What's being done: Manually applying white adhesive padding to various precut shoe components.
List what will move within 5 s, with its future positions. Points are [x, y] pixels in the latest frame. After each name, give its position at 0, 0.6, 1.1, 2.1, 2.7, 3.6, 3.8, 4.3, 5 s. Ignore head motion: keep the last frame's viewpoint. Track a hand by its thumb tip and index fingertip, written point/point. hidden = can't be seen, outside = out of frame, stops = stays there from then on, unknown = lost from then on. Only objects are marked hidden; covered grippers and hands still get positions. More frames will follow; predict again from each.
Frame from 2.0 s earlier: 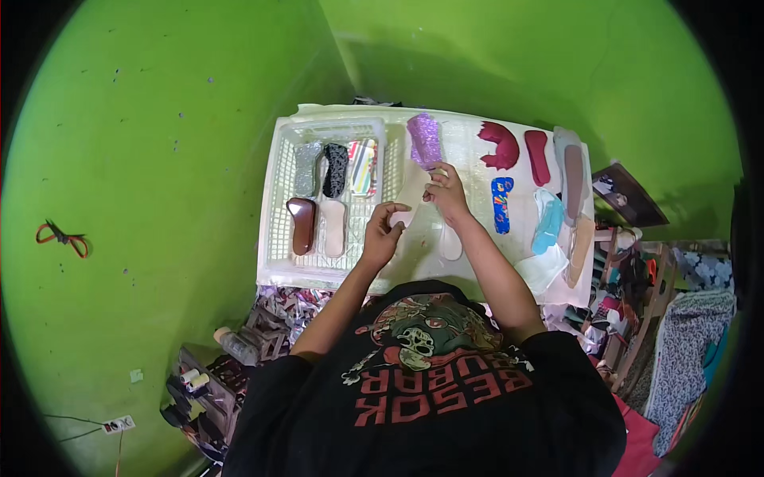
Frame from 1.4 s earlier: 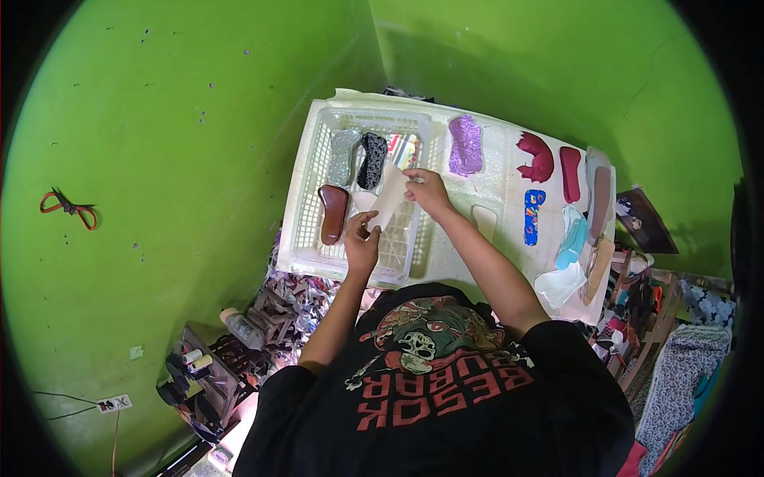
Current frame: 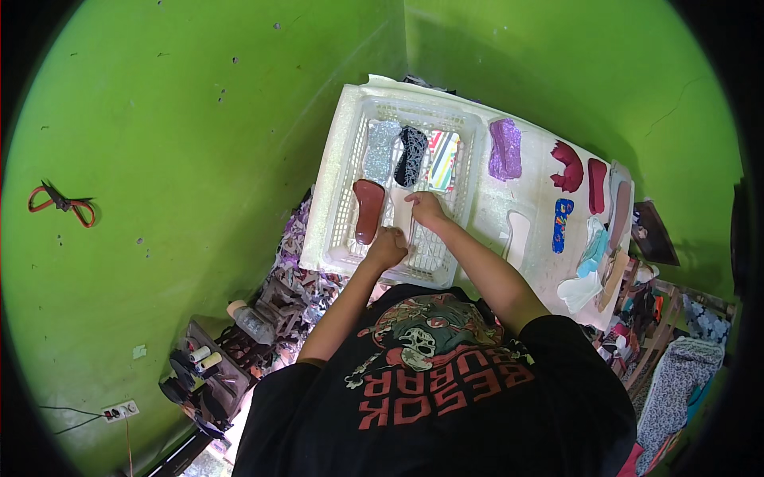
cream precut shoe piece: [518, 237] [518, 237] [518, 237] [518, 237] [518, 237] [521, 237] [519, 237] [522, 240] [533, 254]
left hand: [403, 251]/[400, 234] [405, 254]/[401, 231] [411, 249]/[402, 224] [478, 225]/[480, 219] [497, 262]/[491, 239] [503, 263]/[501, 240] [502, 262]/[503, 244] [510, 257]/[510, 250] [513, 264]/[519, 245]
right hand: [417, 209]/[407, 200] [418, 215]/[408, 199] [410, 227]/[411, 204] [478, 213]/[476, 204] [505, 256]/[509, 245] [506, 258]/[513, 242] [507, 257]/[512, 244] [514, 250]/[515, 241] [527, 246]/[542, 230]

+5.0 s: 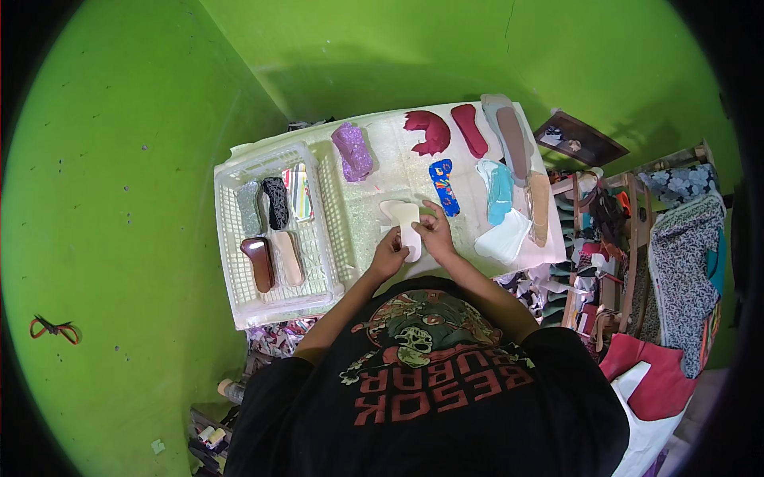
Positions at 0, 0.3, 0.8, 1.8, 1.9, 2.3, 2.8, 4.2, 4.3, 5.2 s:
cream precut shoe piece: [409, 231] [413, 235] [413, 234] [313, 230] [303, 232] [289, 246] [290, 253] stops
left hand: [409, 249]/[407, 229] [408, 254]/[413, 245] [409, 259]/[407, 254] [324, 258]/[315, 246] [310, 261]/[298, 251] [298, 275]/[301, 270] [310, 285]/[308, 279] [305, 259]/[303, 250] [303, 250]/[303, 242] [397, 248]/[392, 233]
right hand: [413, 226]/[423, 204] [417, 224]/[417, 213] [422, 216]/[424, 213] [321, 199]/[316, 196] [312, 206]/[305, 200] [300, 228]/[292, 223] [299, 239]/[292, 235] [299, 241]/[292, 232] [305, 232]/[297, 225] [403, 238]/[411, 222]

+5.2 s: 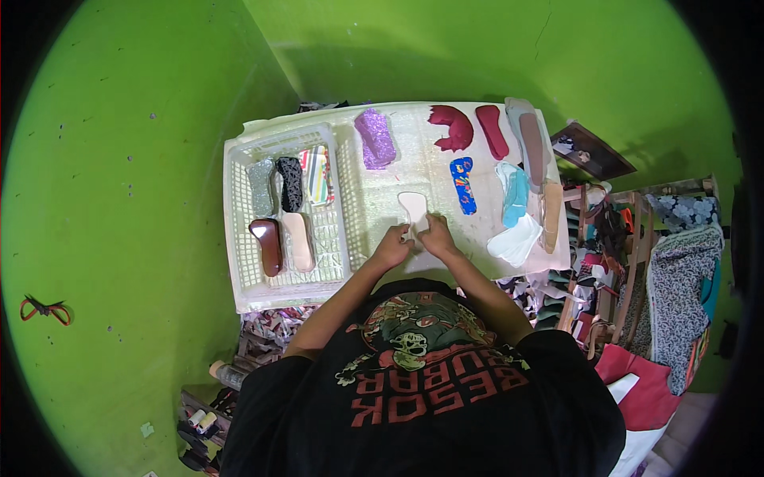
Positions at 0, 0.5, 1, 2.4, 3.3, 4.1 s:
cream precut shoe piece: [417, 215] [417, 216] [417, 215] [426, 231] [433, 227] [426, 226]
left hand: [412, 241]/[408, 225] [421, 247]/[411, 228] [421, 249]/[416, 231] [428, 249]/[430, 248] [427, 244]/[430, 248] [413, 227]/[421, 231]
right hand: [418, 231]/[427, 216] [420, 237]/[422, 220] [423, 235]/[430, 216] [426, 220]/[431, 210] [439, 206]/[437, 205] [432, 212]/[435, 210]

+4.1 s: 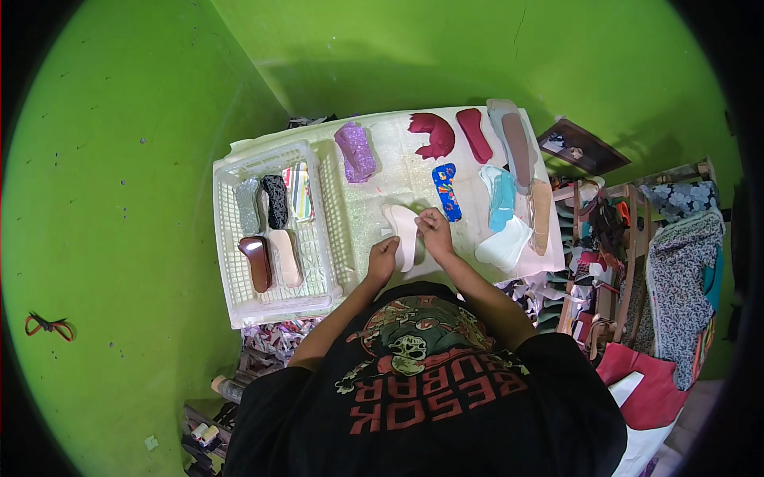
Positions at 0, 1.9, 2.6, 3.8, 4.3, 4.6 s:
cream precut shoe piece: [406, 236] [403, 237] [388, 240] [292, 244] [295, 252] [296, 252]
left hand: [396, 237]/[406, 241] [403, 257]/[403, 250] [389, 248]/[389, 243] [294, 272]/[295, 267] [295, 281]/[295, 274] [304, 283]/[299, 275]
right hand: [415, 221]/[419, 219] [416, 215]/[417, 212] [389, 227]/[386, 219] [295, 235]/[288, 222] [295, 244]/[288, 232] [301, 243]/[289, 233]

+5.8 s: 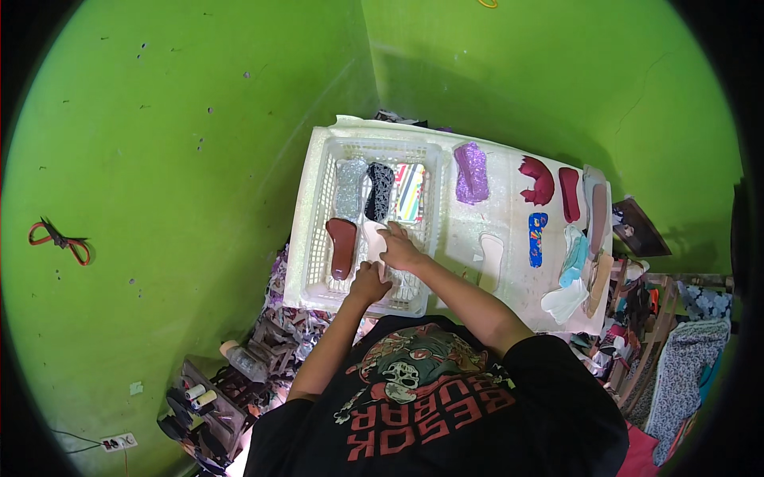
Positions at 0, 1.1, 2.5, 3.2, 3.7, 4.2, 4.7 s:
left hand: [390, 285]/[377, 264] [471, 264]/[475, 247] [483, 278]/[484, 262] [487, 281]/[493, 263] [484, 291]/[484, 254] [486, 293]/[492, 281] [477, 285]/[478, 283]
right hand: [385, 256]/[383, 231] [481, 247]/[481, 238] [484, 278]/[485, 267] [491, 270]/[500, 261] [495, 260]/[499, 250] [503, 249]/[505, 247] [506, 243]/[500, 253]

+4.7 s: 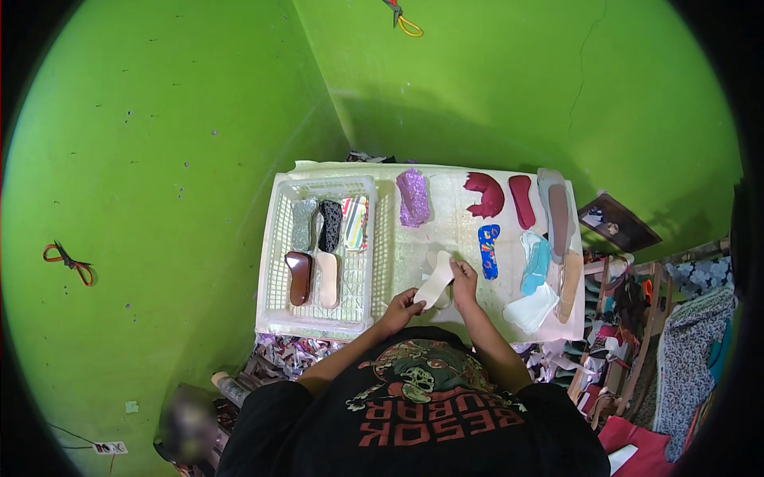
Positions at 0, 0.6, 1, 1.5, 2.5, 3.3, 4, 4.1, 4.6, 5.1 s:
cream precut shoe piece: [437, 280] [429, 273] [389, 262] [338, 260] [333, 273] [332, 270] [328, 276] stops
left hand: [425, 302]/[427, 299] [419, 296]/[421, 296] [391, 287]/[387, 278] [343, 288]/[346, 281] [351, 309]/[346, 301] [354, 309]/[345, 289] [362, 282]/[356, 273] [374, 269]/[374, 264] [423, 286]/[425, 280] [435, 305]/[435, 290]
right hand: [454, 258]/[449, 268] [443, 251]/[443, 252] [407, 235]/[409, 233] [354, 234]/[352, 230] [344, 264]/[339, 254] [347, 277]/[339, 259] [382, 285]/[374, 281] [392, 282]/[386, 278] [439, 289]/[439, 278] [441, 300]/[447, 285]

